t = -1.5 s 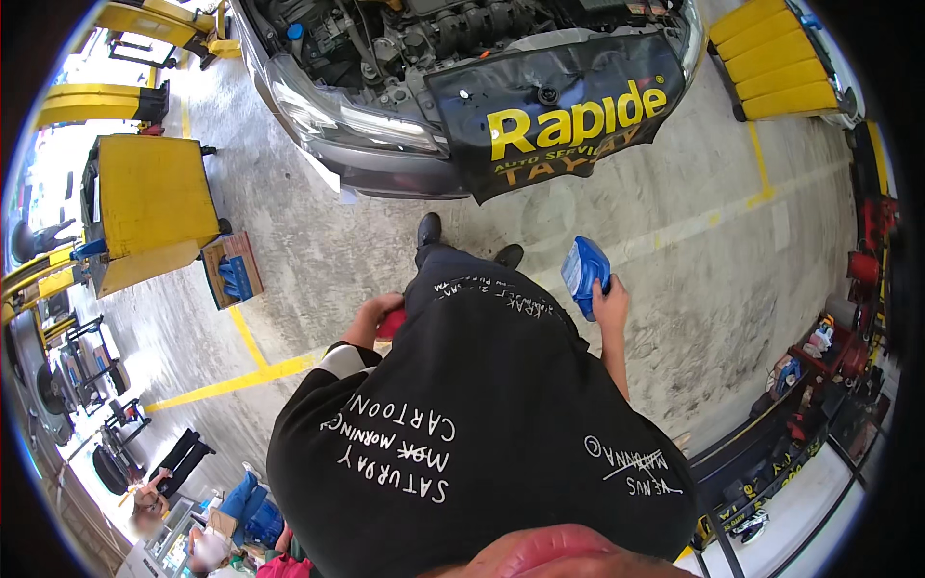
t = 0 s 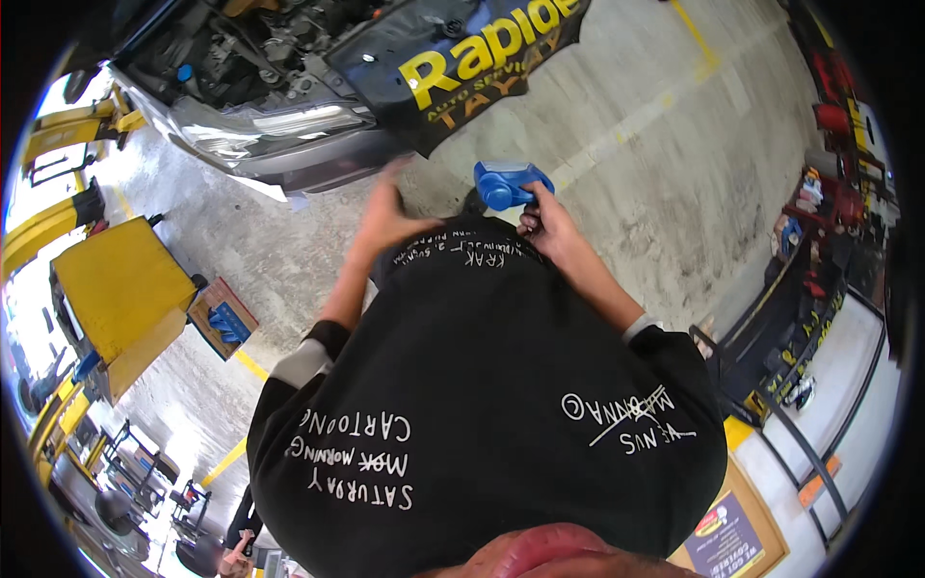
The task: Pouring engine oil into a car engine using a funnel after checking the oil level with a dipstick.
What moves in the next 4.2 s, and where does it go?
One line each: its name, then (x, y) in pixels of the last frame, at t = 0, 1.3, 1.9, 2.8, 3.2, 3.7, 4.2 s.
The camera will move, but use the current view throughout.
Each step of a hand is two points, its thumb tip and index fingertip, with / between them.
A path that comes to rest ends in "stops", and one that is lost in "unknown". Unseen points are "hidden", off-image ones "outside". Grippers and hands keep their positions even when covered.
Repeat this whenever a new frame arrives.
blue engine oil bottle: (512, 185) (331, 93) (379, 32) (406, 13) (434, 8) (427, 26) (407, 76)
blue bottle cap: (497, 197) (272, 78) (325, 3) outside (374, 50) (375, 60) (377, 69)
small silver foil seal: hidden hidden hidden hidden outside (386, 18) hidden
left hand: (427, 223)/(404, 175) (309, 68)/(324, 51) (348, 6)/outside outside (377, 47)/(362, 44) (382, 16)/(387, 8) (367, 104)/(371, 88)
right hand: (528, 187)/(531, 198) (358, 107)/(378, 89) (389, 39)/(410, 30) (419, 20)/(435, 8) (450, 18)/(466, 10) (449, 33)/(460, 21) (435, 78)/(424, 60)

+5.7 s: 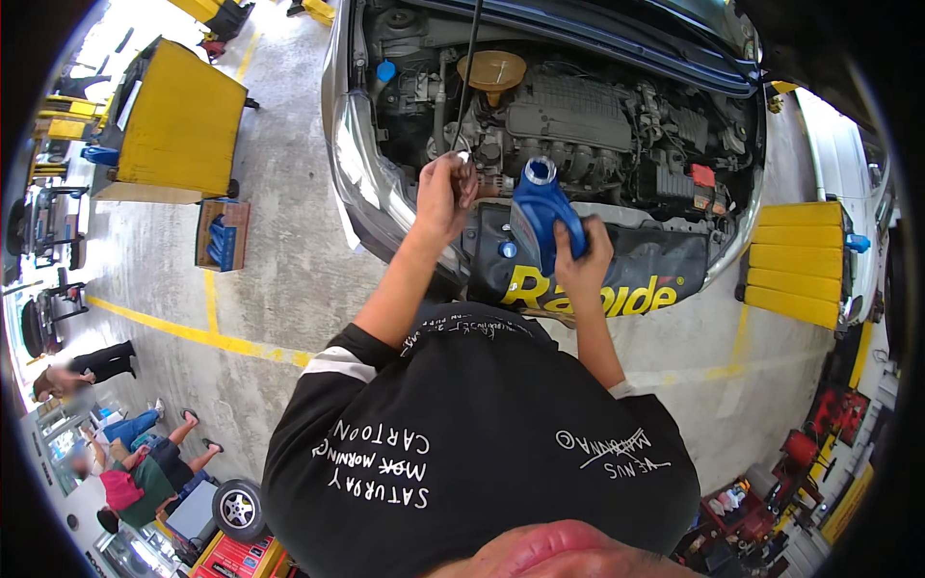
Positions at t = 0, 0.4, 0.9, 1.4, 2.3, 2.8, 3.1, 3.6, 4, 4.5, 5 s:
blue engine oil bottle: (545, 214) (548, 116) (539, 94) (543, 103) (552, 119) (553, 119) (554, 119) (538, 104) (526, 74) (525, 73) (595, 169)
small silver foil seal: (462, 158) (429, 234) (460, 94) (474, 111) (475, 112) (474, 112) (474, 112) (474, 106) (473, 90) (473, 88) (429, 199)
left hand: (458, 162)/(462, 180) (428, 233)/(430, 243) (461, 96)/(461, 93) (474, 113)/(472, 108) (474, 115)/(472, 110) (473, 115)/(472, 110) (474, 114)/(472, 110) (473, 109)/(472, 102) (473, 94)/(475, 84) (471, 91)/(472, 85) (427, 198)/(429, 192)
right hand: (560, 221)/(577, 234) (553, 89)/(571, 95) (539, 65)/(555, 67) (536, 74)/(549, 69) (539, 87)/(554, 77) (539, 85)/(552, 77) (540, 85)/(554, 74) (536, 76)/(552, 76) (537, 56)/(551, 66) (538, 57)/(553, 68) (613, 172)/(624, 190)

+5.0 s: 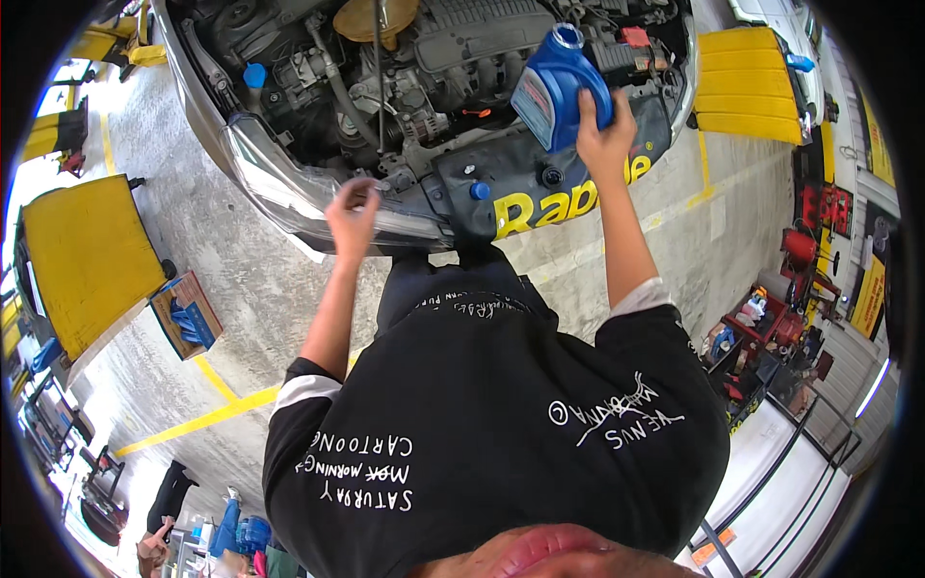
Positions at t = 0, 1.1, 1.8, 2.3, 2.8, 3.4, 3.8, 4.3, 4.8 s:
blue engine oil bottle: (559, 92) (567, 292) (316, 512) (216, 502) (142, 484) (151, 341) (167, 306) stops
blue bottle cap: (480, 189) (526, 271) (287, 497) (204, 483) (145, 491) hidden hidden hidden hidden
left hand: (376, 187)/(374, 179) (543, 283)/(527, 257) (298, 496)/(276, 493) (199, 475)/(181, 475) (140, 482)/(122, 479) (249, 401)/(255, 397) (246, 410)/(252, 406) (217, 404)/(223, 399) (251, 375)/(251, 369)
right hand: (583, 92)/(599, 106) (558, 270)/(571, 265) (316, 464)/(320, 456) (219, 466)/(214, 460) (153, 456)/(147, 448) (160, 324)/(157, 314) (177, 291)/(176, 282) (206, 381)/(207, 373) (367, 346)/(382, 335)

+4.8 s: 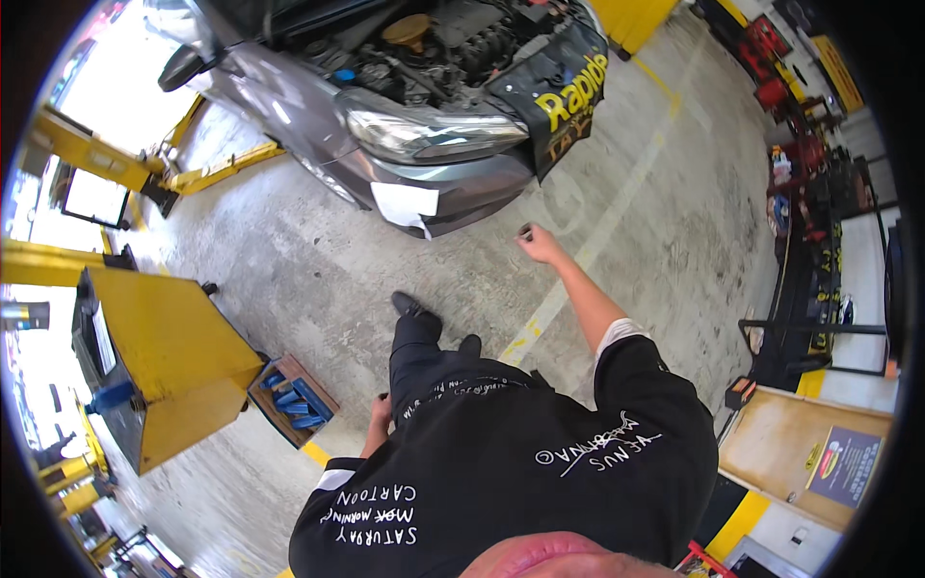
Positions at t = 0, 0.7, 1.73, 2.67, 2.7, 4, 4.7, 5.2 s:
amber plastic funnel: (408, 29) (408, 29) (408, 29) (404, 33) (407, 32) (414, 36) (426, 25) (427, 23)
black oil filler cap: hidden (556, 83) (534, 73) (415, 94) (413, 93) (411, 88) stops
left hand: (391, 389)/(390, 389) (444, 190)/(444, 197) (522, 82)/(523, 83) (416, 99)/(416, 100) (414, 100)/(414, 101) (410, 95)/(411, 96) stops
right hand: (510, 239)/(518, 231) (569, 130)/(579, 120) (539, 82)/(528, 67) (417, 34)/(427, 41) (418, 33)/(427, 39) (439, 37)/(441, 34) (453, 28)/(451, 29) (454, 27)/(451, 27)

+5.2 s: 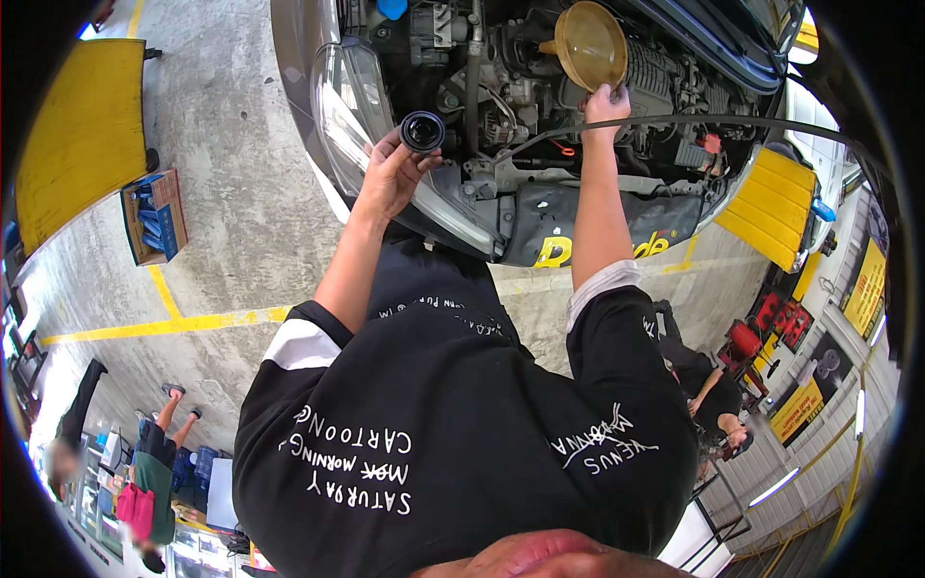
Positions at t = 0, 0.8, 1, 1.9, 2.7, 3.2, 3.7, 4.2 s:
amber plastic funnel: (588, 46) (591, 48) (585, 46) (562, 43) (609, 250) (581, 269) (593, 254) hidden
black oil filler cap: (422, 130) (418, 128) (418, 128) (416, 128) (519, 45) (534, 33) (527, 32) (533, 40)
left hand: (408, 140)/(420, 128) (406, 138)/(417, 126) (407, 138)/(419, 126) (403, 136)/(414, 129) (526, 45)/(519, 40) (527, 44)/(534, 36) (531, 47)/(533, 32) (524, 50)/(539, 41)
right hand: (605, 85)/(603, 79) (604, 87)/(603, 79) (603, 83)/(602, 76) (589, 79)/(596, 71) (583, 260)/(574, 274) (553, 277)/(548, 284) (566, 264)/(558, 273) unknown

